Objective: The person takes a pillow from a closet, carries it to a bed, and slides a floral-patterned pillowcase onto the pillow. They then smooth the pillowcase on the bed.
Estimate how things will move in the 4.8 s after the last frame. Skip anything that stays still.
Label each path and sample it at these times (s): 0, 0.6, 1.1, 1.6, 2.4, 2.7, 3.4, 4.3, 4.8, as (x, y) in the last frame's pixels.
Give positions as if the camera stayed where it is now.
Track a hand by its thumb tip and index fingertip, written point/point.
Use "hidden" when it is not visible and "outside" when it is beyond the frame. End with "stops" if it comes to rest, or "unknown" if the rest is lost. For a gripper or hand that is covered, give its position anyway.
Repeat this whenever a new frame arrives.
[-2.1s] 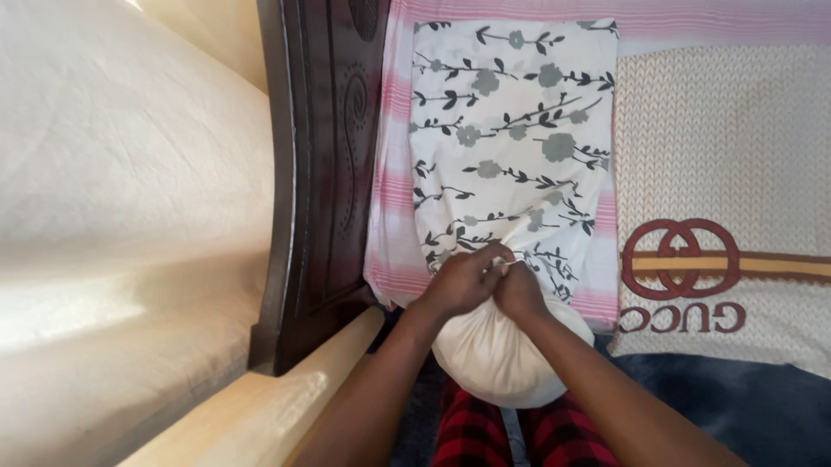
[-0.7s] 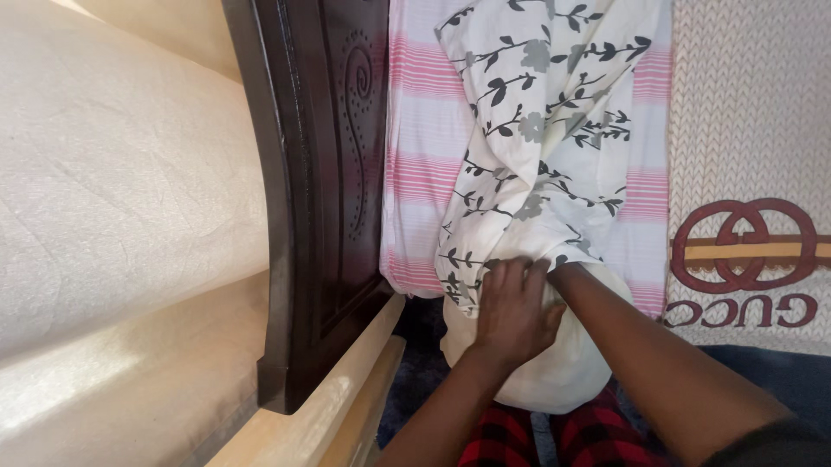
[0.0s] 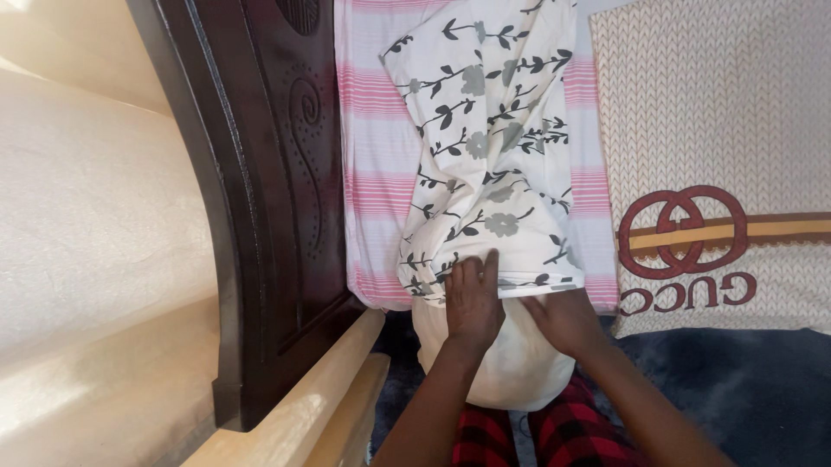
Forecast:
cream pillow: (499, 327) (501, 328) (489, 320) (488, 330) (488, 327) (503, 327) (502, 333) (502, 292) (512, 278)
white floral pillowcase: (488, 158) (497, 167) (489, 174) (484, 181) (493, 180) (492, 189) (478, 204) (489, 149) (506, 143)
left hand: (490, 293)/(491, 252) (576, 301)/(576, 261) (578, 294)/(562, 279) (561, 300)/(547, 287) (572, 339)/(569, 333) (461, 341)/(445, 305) (446, 352)/(442, 327) (443, 260)/(445, 232) (443, 271)/(430, 232)
right hand: (520, 296)/(529, 271) (545, 304)/(546, 283) (506, 310)/(529, 297) (504, 321)/(520, 301) (506, 317)/(508, 301) (516, 283)/(516, 269) (526, 309)/(519, 299) (589, 172)/(587, 170) (551, 202)/(557, 185)

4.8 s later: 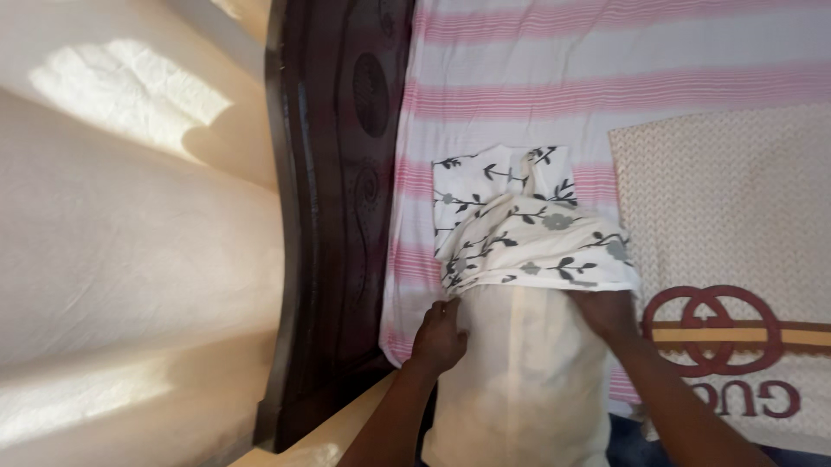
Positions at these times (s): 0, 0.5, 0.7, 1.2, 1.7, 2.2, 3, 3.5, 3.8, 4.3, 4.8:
cream pillow: (526, 350) (544, 346) (533, 348) (533, 355) (504, 351) (496, 364) (522, 374) (526, 369) (555, 345) (570, 345) (583, 339)
white floral pillowcase: (526, 231) (535, 227) (532, 233) (525, 237) (506, 248) (517, 257) (517, 260) (521, 260) (551, 216) (575, 230) (609, 177)
left hand: (463, 335)/(455, 299) (495, 303)/(495, 289) (479, 312)/(480, 313) (536, 328)/(527, 315) (602, 313)/(593, 301) (608, 383)/(604, 377) (472, 357)/(476, 349) (452, 374)/(451, 369) (417, 343)/(414, 330) (439, 308)/(453, 304) (432, 305)/(458, 290)
right hand: (564, 284)/(571, 271) (569, 290)/(584, 280) (568, 297)/(569, 287) (555, 298)/(558, 280) (539, 320)/(544, 300) (535, 343)/(540, 322) (551, 299)/(559, 280) (573, 278)/(578, 259) (618, 233)/(623, 211) (659, 258)/(663, 233) (651, 279)/(653, 253)

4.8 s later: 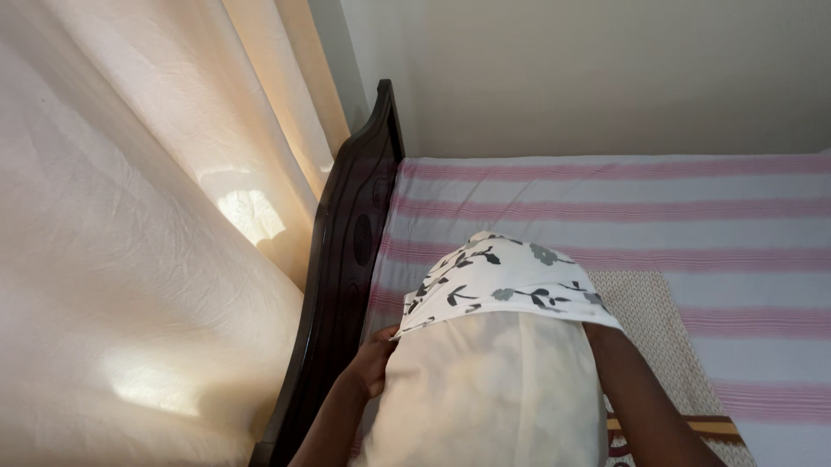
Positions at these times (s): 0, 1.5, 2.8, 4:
cream pillow: (496, 376) (486, 425) (480, 432) (476, 441)
white floral pillowcase: (500, 279) (503, 338) (497, 343) (478, 356)
left hand: (409, 337)/(423, 332) (404, 417)/(403, 406) (398, 412)/(399, 414) (413, 435)/(405, 428)
right hand: (535, 347)/(536, 335) (542, 359)/(539, 349) (549, 376)/(537, 357) (544, 435)/(538, 418)

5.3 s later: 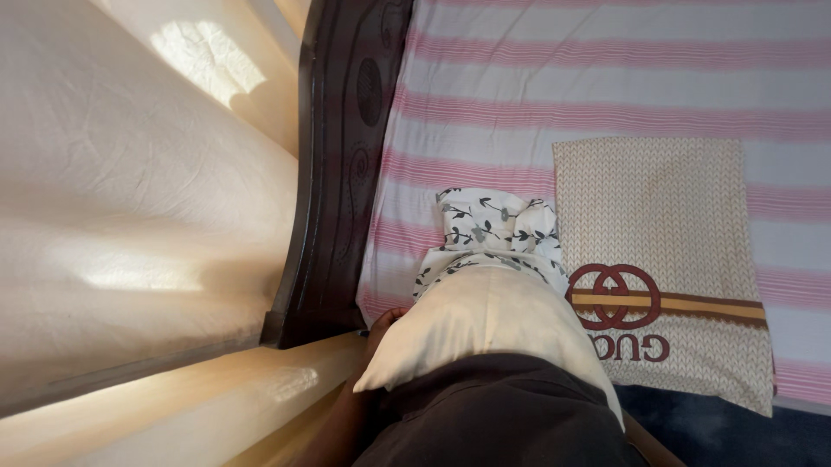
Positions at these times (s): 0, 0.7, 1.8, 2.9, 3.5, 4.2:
cream pillow: (487, 319) (505, 273) (546, 279) (497, 299) (489, 328) (472, 336)
white floral pillowcase: (496, 239) (459, 207) (453, 224) (480, 216) (480, 237) (473, 234)
left hand: (416, 341)/(412, 336) (459, 263)/(462, 258) (434, 261)/(435, 259) (410, 286)/(416, 281) (427, 297)/(417, 287) (442, 265)/(440, 266)
right hand: (548, 352)/(551, 329) (522, 341)/(524, 306) (466, 341)/(470, 308) (554, 293)/(551, 288) (540, 295)/(540, 285) (466, 282)/(474, 268)

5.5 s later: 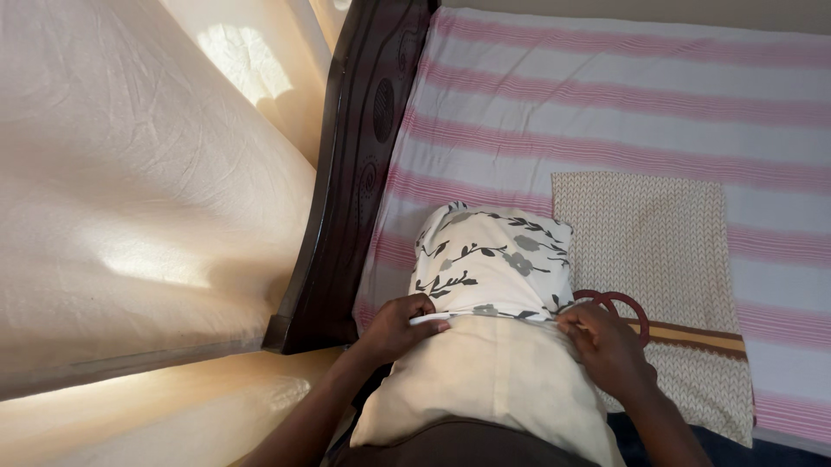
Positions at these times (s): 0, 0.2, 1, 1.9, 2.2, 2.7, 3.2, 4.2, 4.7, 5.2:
cream pillow: (491, 353) (491, 358) (491, 351) (510, 355) (510, 351) (497, 344) (484, 345) (467, 340) (456, 332) (456, 336)
white floral pillowcase: (493, 263) (495, 273) (498, 273) (528, 263) (526, 261) (514, 258) (501, 256) (500, 253) (501, 243) (487, 253)
left hand: (447, 327)/(433, 322) (446, 334)/(433, 330) (463, 333)/(448, 327) (532, 302)/(534, 297) (520, 292)/(522, 289) (483, 287)/(481, 292) (467, 288)/(468, 293) (450, 279)/(451, 278) (431, 269)/(432, 265) (432, 297)/(426, 281)
right hand: (565, 325)/(564, 317) (569, 345)/(565, 338) (565, 332)/(558, 334) (571, 307)/(562, 302) (560, 317)/(568, 311) (545, 308)/(545, 306) (531, 309)/(531, 297) (521, 304)/(520, 300) (520, 288)/(513, 286) (515, 305)/(506, 308)

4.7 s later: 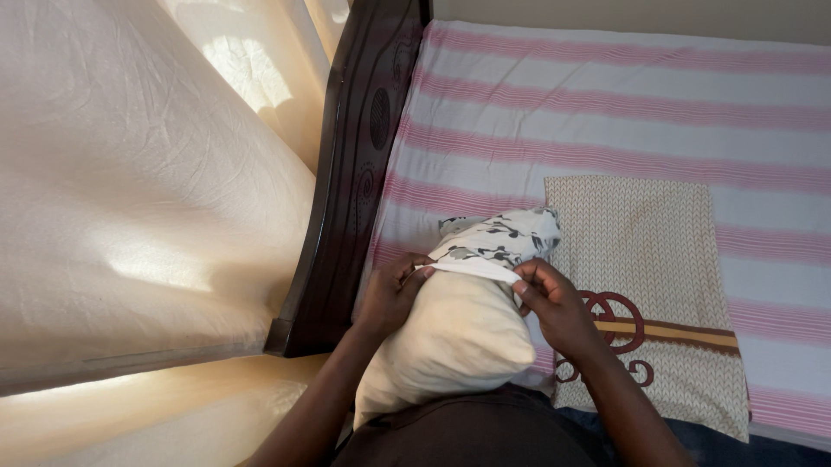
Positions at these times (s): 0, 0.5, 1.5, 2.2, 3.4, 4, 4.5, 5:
cream pillow: (454, 330) (455, 334) (448, 342) (469, 331) (522, 263) (494, 307) (481, 312) (487, 289)
white floral pillowcase: (496, 243) (483, 253) (498, 271) (497, 256) hidden (470, 235) (459, 239) (413, 331)
left hand: (430, 269)/(431, 265) (431, 295)/(425, 281) (371, 374)/(372, 368) (406, 335)/(409, 332) (413, 233)/(420, 224) (398, 287)/(400, 281) (383, 312)/(392, 312) (383, 279)/(392, 267)
right hand: (516, 285)/(508, 284) (511, 303)/(503, 306) (496, 327)/(498, 333) (537, 302)/(534, 309) (624, 250)/(622, 249) (599, 294)/(589, 290) (583, 295)/(579, 285) (570, 330)/(586, 320)

